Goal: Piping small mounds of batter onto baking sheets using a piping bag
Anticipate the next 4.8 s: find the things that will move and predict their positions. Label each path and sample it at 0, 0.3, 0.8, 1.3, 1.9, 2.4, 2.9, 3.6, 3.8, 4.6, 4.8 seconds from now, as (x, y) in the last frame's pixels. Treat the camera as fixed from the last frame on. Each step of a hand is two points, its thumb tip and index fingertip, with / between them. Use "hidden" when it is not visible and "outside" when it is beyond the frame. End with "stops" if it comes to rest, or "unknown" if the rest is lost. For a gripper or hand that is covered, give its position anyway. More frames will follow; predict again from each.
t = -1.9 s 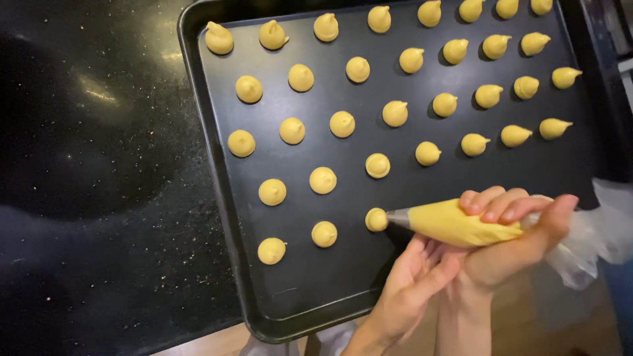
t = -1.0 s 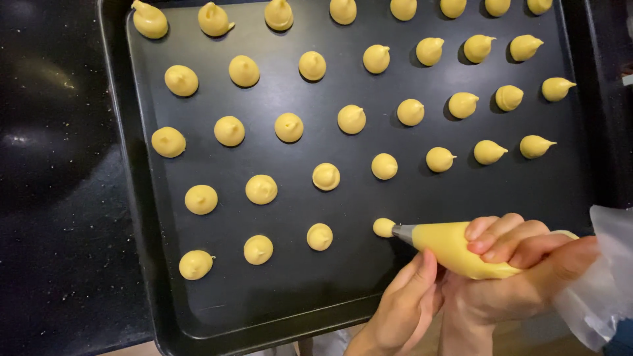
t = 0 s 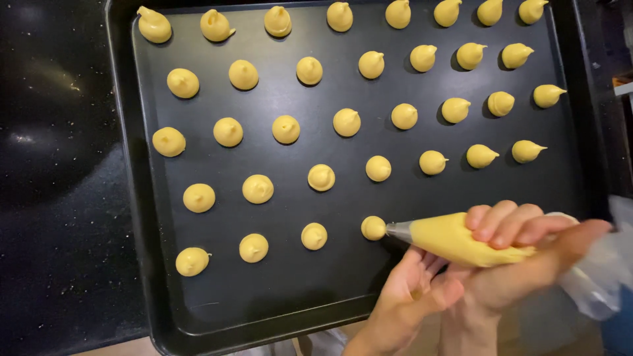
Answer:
clear piping bag with yellow batter: (490, 243) (526, 239) (529, 237) (531, 226) (568, 229) (575, 221) (583, 221) (600, 210) (619, 211) (612, 212) (617, 203)
left hand: (456, 286)/(453, 225) (474, 247)/(496, 223) (470, 241)/(492, 225) (475, 246)/(486, 218) (534, 257)/(517, 212) (515, 231)/(529, 215) (521, 236)/(535, 218) (570, 242)/(550, 203) (602, 240)/(583, 207) (611, 239)/(589, 208) (609, 240)/(586, 204)
right hand: (602, 234)/(522, 249) outside/(587, 241) outside/(567, 246) outside/(569, 228) outside/(621, 227) outside/(615, 221) outside/(625, 223) outside outside outside outside

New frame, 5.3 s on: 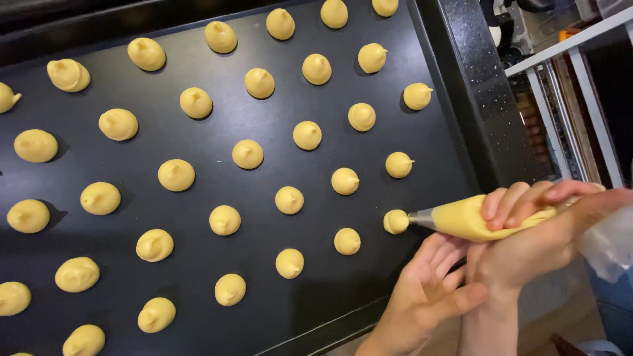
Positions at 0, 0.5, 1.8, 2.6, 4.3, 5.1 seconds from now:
clear piping bag with yellow batter: (494, 218) (549, 214) (562, 190) outside outside outside
left hand: (481, 293)/(468, 234) (533, 273)/(525, 224) (531, 267)/(513, 204) unknown
right hand: (625, 205)/(555, 197) outside outside/(631, 161) outside/(487, 348) outside outside

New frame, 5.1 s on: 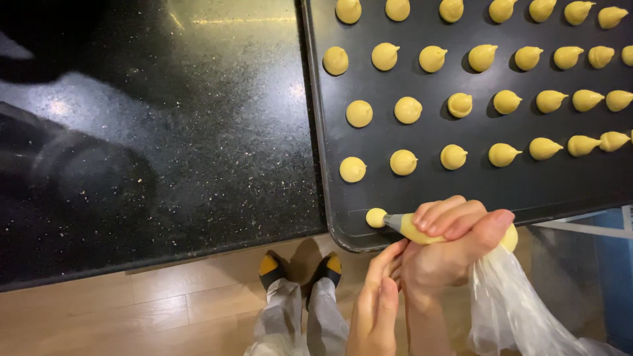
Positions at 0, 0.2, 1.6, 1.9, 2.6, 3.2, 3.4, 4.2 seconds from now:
clear piping bag with yellow batter: (475, 239) (476, 239) (529, 225) (534, 227) (536, 218) (586, 213) (606, 209) (606, 216)
left hand: (387, 280)/(401, 242) (385, 281)/(399, 243) (472, 302)/(464, 251) (471, 295)/(467, 252) (451, 297)/(455, 259) (479, 297)/(474, 258) (501, 292)/(494, 258) (508, 283)/(503, 256)
right hand: (510, 223)/(450, 240) (511, 222)/(450, 240) (570, 210)/(507, 216) (580, 212)/(514, 221) (580, 193)/(514, 213) outside/(582, 210) outside/(589, 201) outside/(580, 210)

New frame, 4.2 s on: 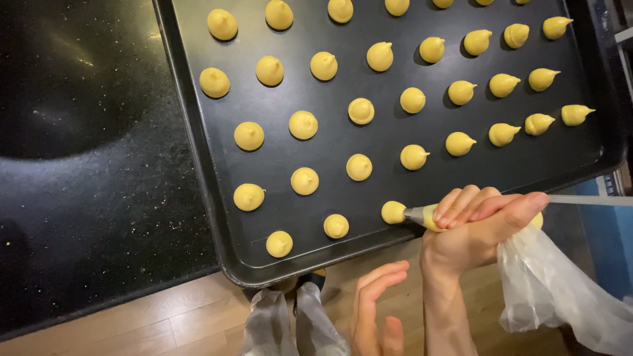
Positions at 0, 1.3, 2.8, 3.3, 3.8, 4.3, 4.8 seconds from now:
clear piping bag with yellow batter: (500, 225) (555, 203) (560, 189) outside hidden hidden hidden
left hand: (388, 319)/(404, 277) (424, 304)/(438, 273) (432, 314)/(444, 283) outside/(476, 341) unknown
right hand: (543, 207)/(480, 219) (605, 184)/(531, 195) (605, 160)/(534, 182) outside unknown

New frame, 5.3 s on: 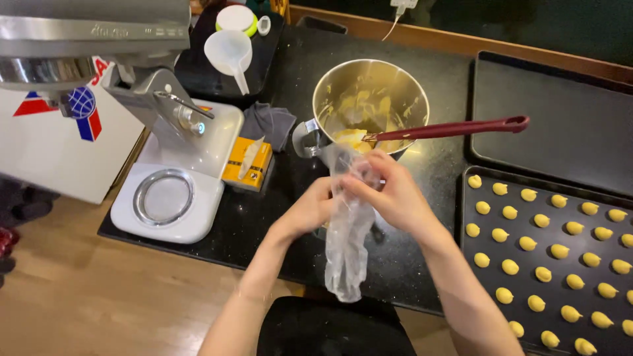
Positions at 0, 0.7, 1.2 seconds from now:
clear piping bag with yellow batter: (348, 213) (338, 218) (362, 227)
left hand: (346, 203)/(355, 196) (292, 203)/(299, 204) (325, 203)/(328, 206)
right hand: (348, 184)/(351, 177) (384, 197)/(379, 202) (417, 216)/(410, 226)

